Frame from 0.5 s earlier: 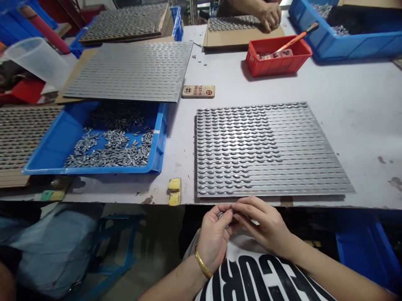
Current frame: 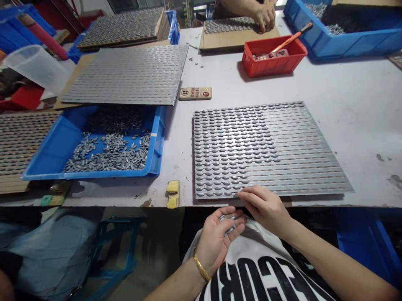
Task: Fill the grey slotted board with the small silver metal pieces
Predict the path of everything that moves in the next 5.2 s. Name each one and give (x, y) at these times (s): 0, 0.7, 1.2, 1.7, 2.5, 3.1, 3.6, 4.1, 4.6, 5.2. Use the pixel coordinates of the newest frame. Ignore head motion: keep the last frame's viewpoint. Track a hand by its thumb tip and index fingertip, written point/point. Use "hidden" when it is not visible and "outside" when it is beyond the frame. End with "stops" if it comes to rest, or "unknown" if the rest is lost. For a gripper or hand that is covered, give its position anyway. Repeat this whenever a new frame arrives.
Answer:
handful of small silver metal pieces: (228, 222) (224, 222) (227, 224) (230, 220) (232, 220) (250, 197) (253, 189) (235, 185) (242, 190) (251, 180)
left hand: (235, 218)/(232, 209) (222, 205)/(228, 201) (228, 206)/(234, 202) (227, 205)/(232, 201) (230, 203)/(239, 200) (246, 181)/(255, 176) (252, 173)/(262, 170) (234, 172)/(235, 168) (242, 176)/(250, 176) (245, 163)/(258, 160)
right hand: (248, 199)/(238, 197) (242, 215)/(231, 208) (242, 229)/(230, 220) (251, 216)/(242, 214) (257, 199)/(246, 193) (265, 200)/(254, 195) (263, 192)/(256, 193) (266, 167)/(256, 165) (259, 169)/(249, 167) (263, 179)/(254, 176)

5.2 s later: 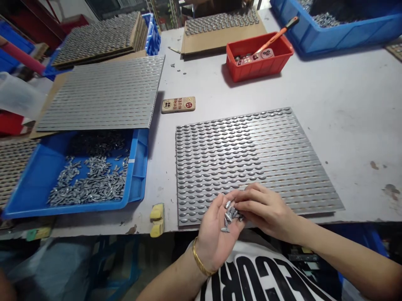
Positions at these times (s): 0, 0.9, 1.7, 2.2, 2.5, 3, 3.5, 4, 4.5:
handful of small silver metal pieces: (231, 215) (233, 221) (234, 221) (232, 213) (236, 216) (223, 207) (227, 212) (246, 218) (244, 214)
left hand: (224, 194)/(239, 190) (237, 209)/(240, 200) (238, 207)/(241, 200) (223, 195)/(236, 191) (227, 192)/(247, 190) (223, 193)/(232, 189) (227, 194)/(237, 206) (243, 208)/(248, 202) (241, 204)/(248, 200)
right hand: (244, 211)/(234, 208) (249, 187)/(246, 187) (249, 187)/(248, 191) (252, 198)/(243, 191) (249, 214)/(239, 210) (276, 200)/(262, 194) (275, 192)/(268, 192) (263, 190)/(252, 188) (262, 188)/(254, 190)

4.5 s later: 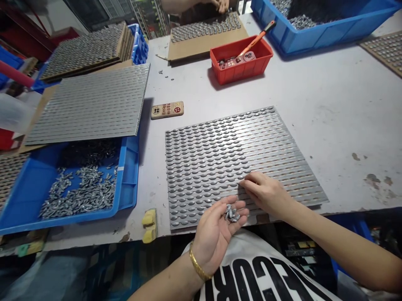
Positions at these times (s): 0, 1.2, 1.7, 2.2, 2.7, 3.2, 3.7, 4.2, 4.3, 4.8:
handful of small silver metal pieces: (231, 214) (231, 212) (240, 211) (238, 221) (233, 226) (226, 226) (212, 230) (212, 226) (213, 227) (214, 215)
left hand: (227, 204)/(235, 200) (243, 204)/(242, 202) (239, 201)/(243, 195) (239, 201)/(245, 202) (232, 207)/(240, 204) (222, 209)/(227, 206) (210, 213)/(216, 210) (209, 213)/(215, 209) (212, 213)/(215, 212) (228, 211)/(228, 209)
right hand: (250, 187)/(243, 190) (251, 190)/(241, 186) (263, 190)/(252, 187) (263, 185)/(250, 184) (240, 221)/(227, 213) (244, 212)/(240, 215) (231, 198)/(223, 199) (231, 196)/(223, 196) (231, 199)/(222, 195) (241, 217)/(229, 215)

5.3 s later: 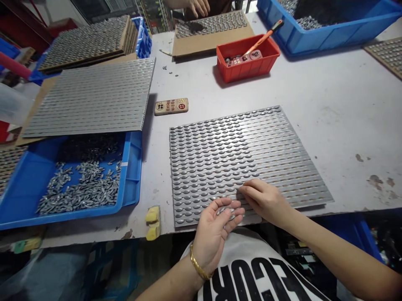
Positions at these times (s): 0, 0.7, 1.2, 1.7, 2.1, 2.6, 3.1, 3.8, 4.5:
handful of small silver metal pieces: (225, 212) (232, 212) (240, 215) (241, 218) stops
left hand: (230, 207)/(230, 202) (225, 201)/(233, 195) (241, 207)/(244, 199) (247, 205)/(247, 209) (246, 205)/(247, 213) (247, 205)/(248, 215) (246, 205)/(249, 210) (242, 202)/(247, 197) (250, 209)/(248, 206)
right hand: (248, 192)/(239, 192) (245, 203)/(235, 196) (264, 205)/(250, 201) (262, 193)/(252, 191) (258, 191)/(252, 190) (254, 187)/(254, 189) (252, 185)/(253, 188) (271, 191)/(265, 189) (266, 187)/(259, 184)

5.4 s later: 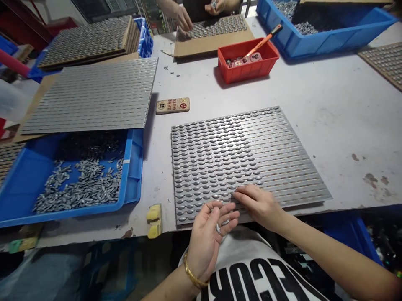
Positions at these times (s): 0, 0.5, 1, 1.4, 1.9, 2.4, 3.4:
handful of small silver metal pieces: (219, 226) (228, 214) (239, 212) (238, 210) (232, 210) (235, 215) (256, 207)
left hand: (219, 206)/(222, 207) (232, 207)/(233, 199) (244, 204)/(243, 204) (241, 210)/(236, 199) (236, 210)/(232, 199) (229, 201)/(232, 195) (241, 196)/(245, 192)
right hand: (243, 200)/(233, 198) (247, 207)/(239, 203) (251, 215)/(242, 204) (258, 199)/(252, 197) (249, 192)/(243, 194) (249, 194)/(242, 193) (265, 202)/(256, 200)

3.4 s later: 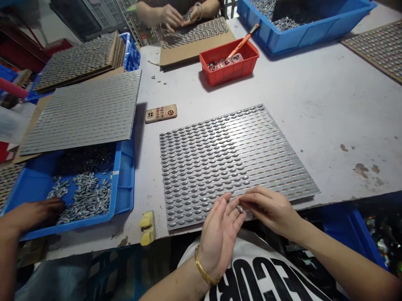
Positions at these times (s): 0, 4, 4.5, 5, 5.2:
handful of small silver metal pieces: hidden (74, 180) (74, 198) (75, 234) (153, 244)
left hand: (224, 199)/(229, 194) (73, 169)/(75, 174) unknown
right hand: (249, 203)/(240, 201) (256, 185)/(253, 183) (268, 191)/(265, 190) (258, 242)/(247, 228) (209, 277)/(202, 258)

